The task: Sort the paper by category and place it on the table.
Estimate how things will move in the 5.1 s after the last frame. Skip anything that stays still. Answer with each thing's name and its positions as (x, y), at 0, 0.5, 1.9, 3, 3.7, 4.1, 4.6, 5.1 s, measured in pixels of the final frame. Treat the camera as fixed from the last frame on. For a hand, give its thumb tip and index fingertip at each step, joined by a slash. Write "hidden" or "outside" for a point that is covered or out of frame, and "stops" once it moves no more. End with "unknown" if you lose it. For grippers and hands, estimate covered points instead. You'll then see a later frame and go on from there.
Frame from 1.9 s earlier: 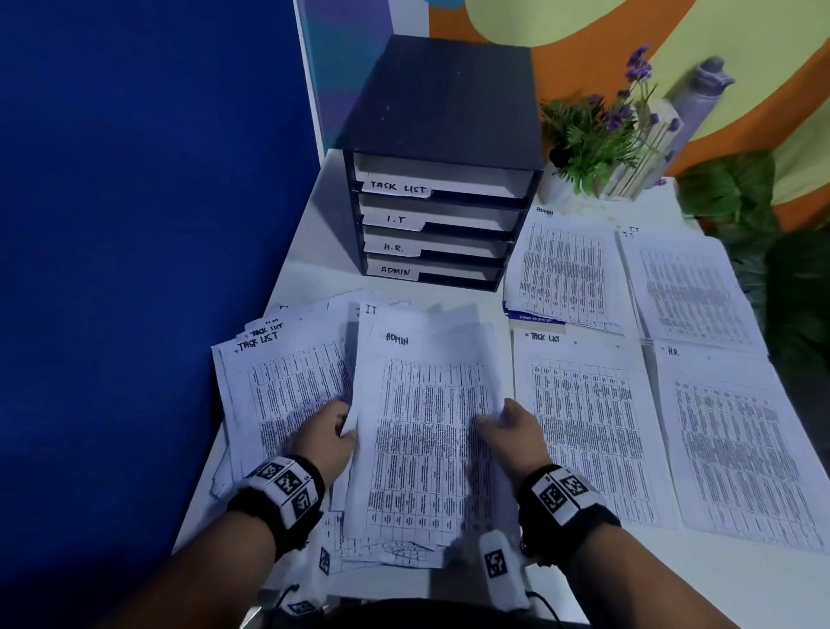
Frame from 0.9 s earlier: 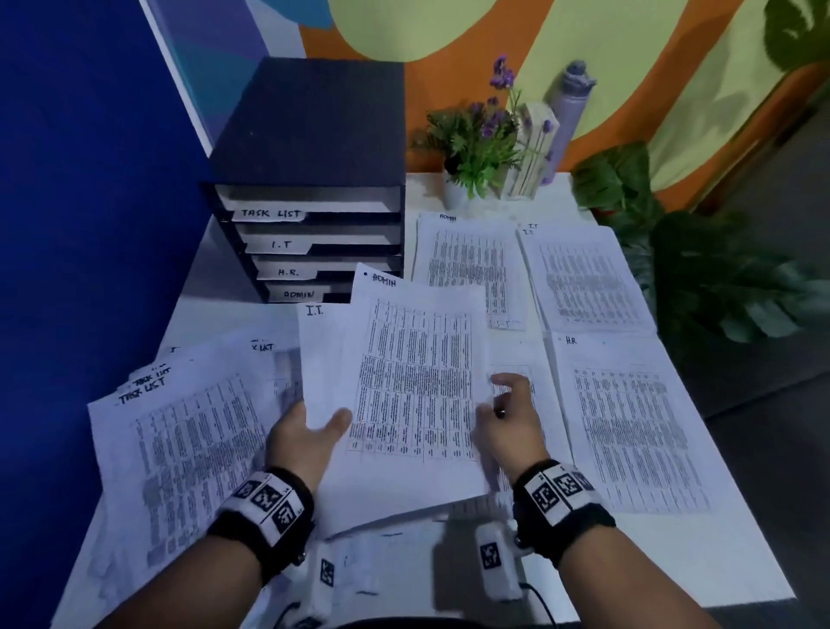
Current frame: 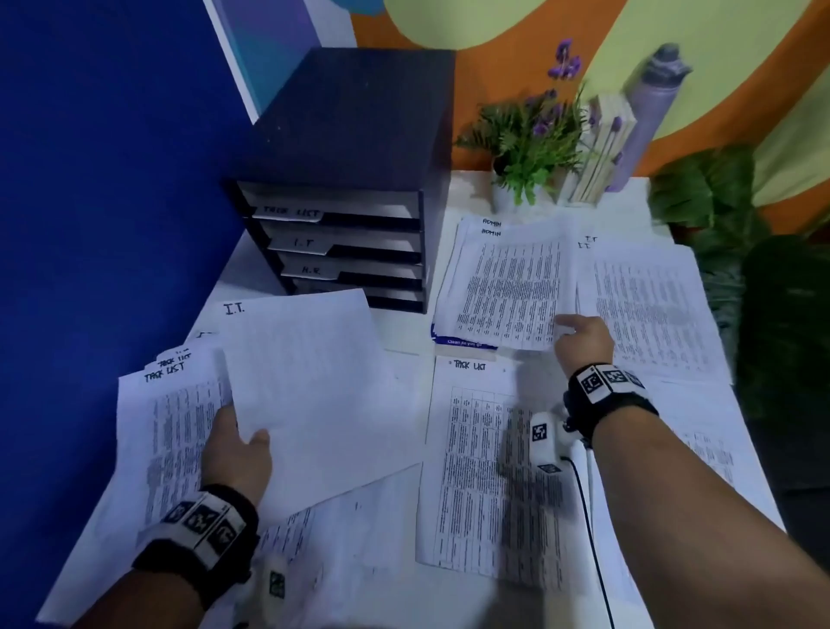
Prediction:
blank sheet labeled I.T.: (322, 396) (434, 378) (641, 308) stops
bunch of TASK LIST sheets: (169, 447) (169, 447) (216, 448) (284, 482) (303, 508) (311, 485) (283, 544) (299, 505)
left hand: (257, 430)/(246, 405) (381, 399)/(379, 369) (216, 447)/(175, 425) (196, 457)/(186, 427) (231, 480)/(233, 453) (230, 480)/(228, 470) (189, 482)/(177, 462) (187, 474)/(195, 456)
right hand: (573, 341)/(556, 321) (507, 394)/(507, 365) (422, 420)/(410, 409) (364, 458)/(362, 468) (378, 455)/(386, 454) (388, 441)/(385, 452) (360, 482)/(338, 470) (367, 461)/(359, 451)

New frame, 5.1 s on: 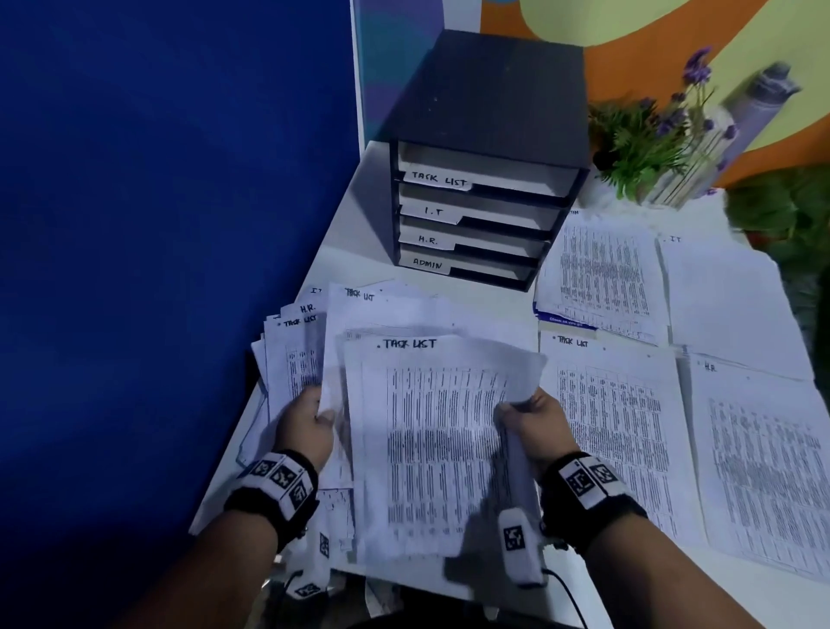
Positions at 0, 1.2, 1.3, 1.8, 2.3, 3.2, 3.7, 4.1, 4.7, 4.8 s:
bunch of TASK LIST sheets: (438, 447) (423, 455) (426, 440) (439, 421) (438, 368) (473, 354) (615, 442) (624, 427) stops
bunch of H.R. sheets: (305, 311) (305, 311) (305, 311) (305, 311) (305, 311) (305, 311) (305, 311) (305, 311) (414, 437) (424, 443)
left hand: (327, 413)/(330, 398) (300, 417)/(301, 412) (327, 426)/(335, 418) (364, 413)/(372, 379) (351, 342)/(342, 319) (400, 362)/(390, 340) (545, 424)/(561, 402) (482, 385)/(481, 357) (382, 454)/(341, 394) (369, 432)/(334, 392)
right hand: (502, 414)/(500, 402) (483, 414)/(487, 408) (488, 410)/(494, 402) (485, 385)/(511, 354) (513, 364)/(554, 326) (549, 351)/(556, 350) (696, 441)/(688, 403) (619, 401)/(607, 384) (471, 401)/(473, 382) (487, 404)/(491, 407)

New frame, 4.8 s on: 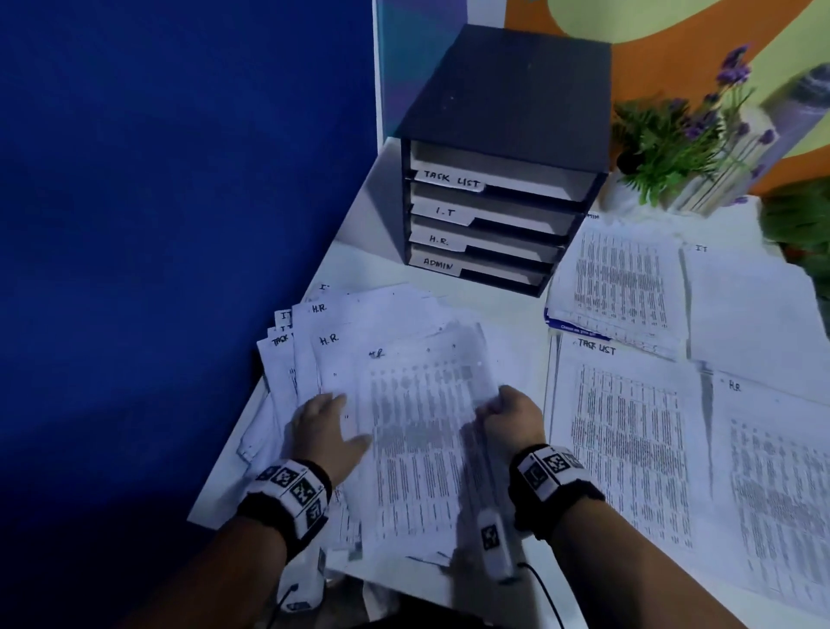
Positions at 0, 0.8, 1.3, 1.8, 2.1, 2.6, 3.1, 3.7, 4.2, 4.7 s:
bunch of H.R. sheets: (421, 447) (434, 400) (403, 401) (402, 419) (410, 451) (450, 432) (446, 446) (452, 434) (436, 441) (436, 448)
left hand: (368, 433)/(336, 390) (357, 409)/(303, 366) (315, 388)/(318, 394) (328, 395)/(334, 411) (346, 421)/(367, 413) (374, 413)/(366, 402) (366, 398)/(358, 377) (356, 430)/(315, 365) (360, 405)/(350, 408) (356, 410)/(356, 401)
right hand: (489, 412)/(493, 415) (537, 395)/(531, 395) (501, 396)/(500, 403) (493, 416)/(489, 405) (487, 410)/(494, 390) (525, 425)/(524, 425) (535, 398)/(536, 399) (533, 418)/(541, 427) (508, 415)/(508, 415) (510, 413)/(510, 393)

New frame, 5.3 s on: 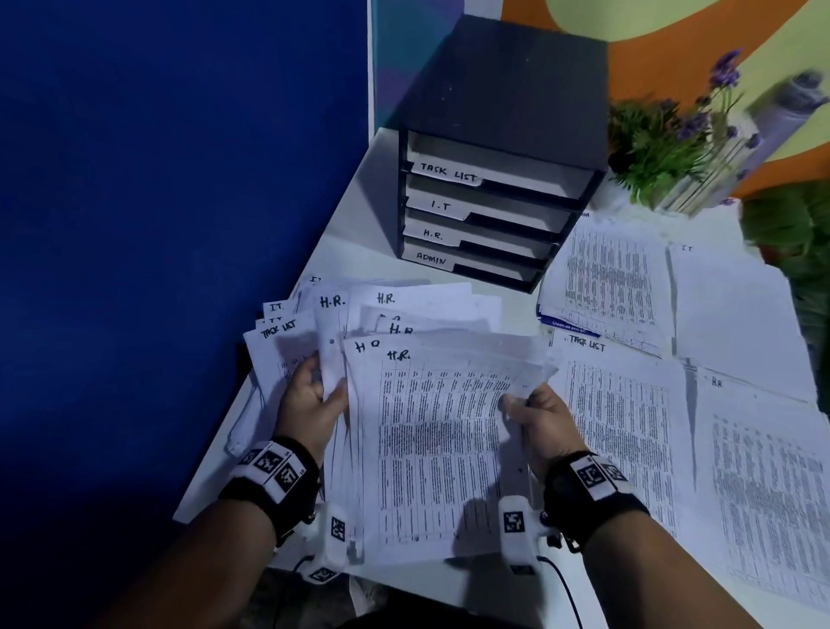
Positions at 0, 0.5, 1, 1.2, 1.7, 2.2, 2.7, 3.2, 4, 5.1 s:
bunch of H.R. sheets: (438, 441) (432, 344) (430, 327) (420, 328) (490, 318) (728, 456) (772, 495) (771, 484) stops
bunch of TASK LIST sheets: (279, 361) (279, 361) (279, 361) (279, 361) (279, 361) (279, 361) (279, 361) (279, 361) (354, 434) (422, 429)
left hand: (349, 384)/(341, 357) (359, 333)/(355, 308) (373, 311)/(337, 292) (379, 313)/(339, 290) (435, 320)/(423, 298) (602, 461)/(610, 426) (590, 500)/(607, 445) (485, 397)/(481, 359) (346, 452)/(303, 383) (354, 387)/(352, 383)
right hand: (500, 412)/(500, 384) (501, 345)/(523, 306) (501, 330)/(557, 256) (512, 302)/(512, 253) (596, 335)/(594, 332) outside (742, 494)/(740, 453) (618, 422)/(602, 416) (412, 395)/(417, 386) (492, 402)/(490, 392)

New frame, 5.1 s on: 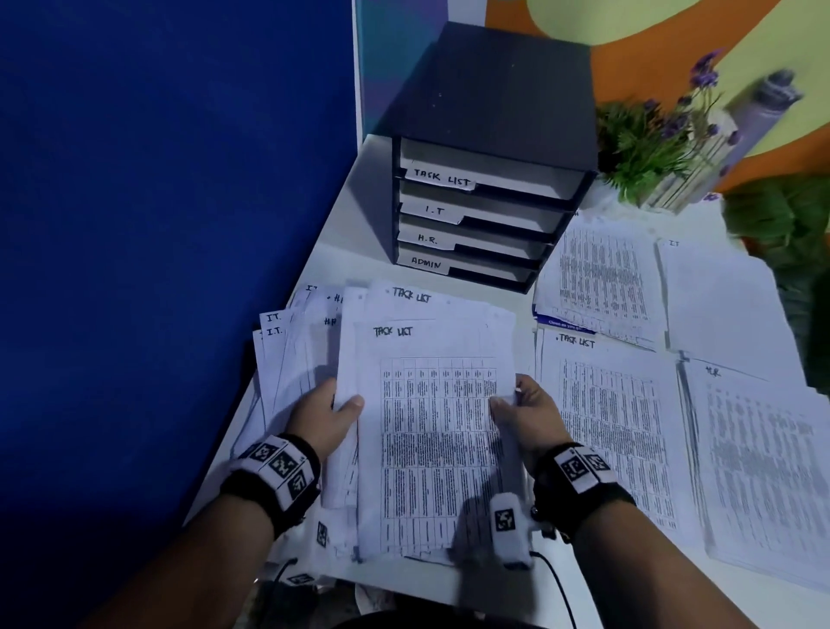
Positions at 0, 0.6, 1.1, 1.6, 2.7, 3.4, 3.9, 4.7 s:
bunch of TASK LIST sheets: (431, 434) (460, 447) (458, 449) (479, 457) (468, 481) (487, 405) (494, 365) (621, 430)
left hand: (357, 395)/(355, 391) (372, 447)/(343, 378) (380, 433)/(349, 389) (389, 412)/(382, 399) (343, 400)/(344, 401) (401, 380)/(399, 356) (434, 373)/(412, 349) (410, 434)/(343, 386)
right hand: (494, 403)/(492, 394) (544, 412)/(541, 418) (545, 419)/(551, 424) (544, 416)/(544, 414) (531, 425)/(522, 415) (553, 372)/(572, 337) (564, 374)/(578, 362) (610, 407)/(614, 378)

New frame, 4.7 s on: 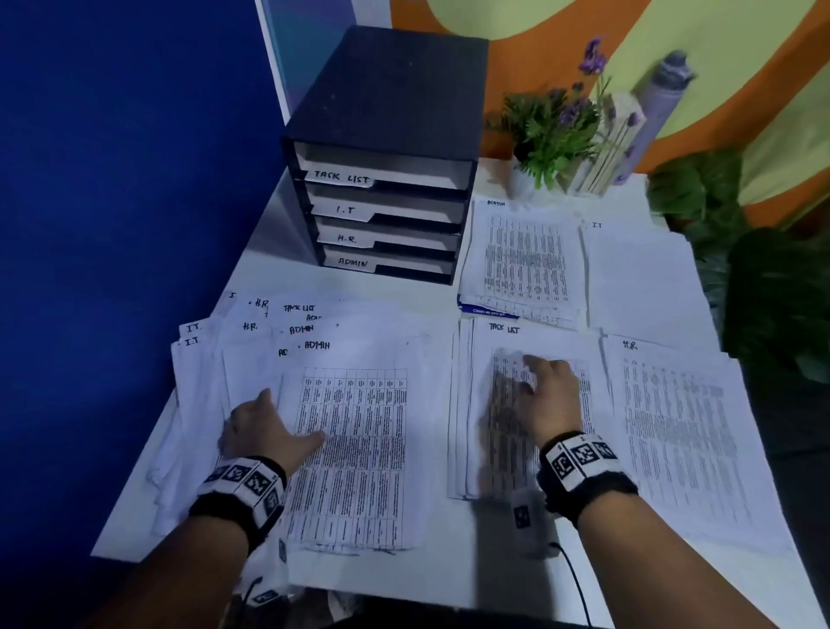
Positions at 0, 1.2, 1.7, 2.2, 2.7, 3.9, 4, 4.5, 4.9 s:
bunch of ADMIN sheets: (353, 441) (341, 434) (361, 441) (345, 363) (350, 323) (521, 258) stops
sheets with blank backs and faint writing: hidden hidden hidden (336, 481) (336, 481) (336, 481) (336, 481) (328, 421) (310, 397)
left hand: (327, 431)/(261, 390) (285, 417)/(275, 411) (272, 405)/(270, 401) (253, 350)/(270, 350) (297, 374)/(296, 361) (308, 420)/(252, 386) (308, 423)/(245, 382) (279, 420)/(254, 398) (261, 361)/(292, 365)
right hand: (522, 388)/(527, 359) (442, 422)/(442, 421) (453, 422)/(452, 418) (421, 358)/(421, 346) (415, 392)/(422, 365) (509, 320)/(504, 302) (462, 348)/(455, 339) (406, 402)/(411, 399) (326, 394)/(338, 369)

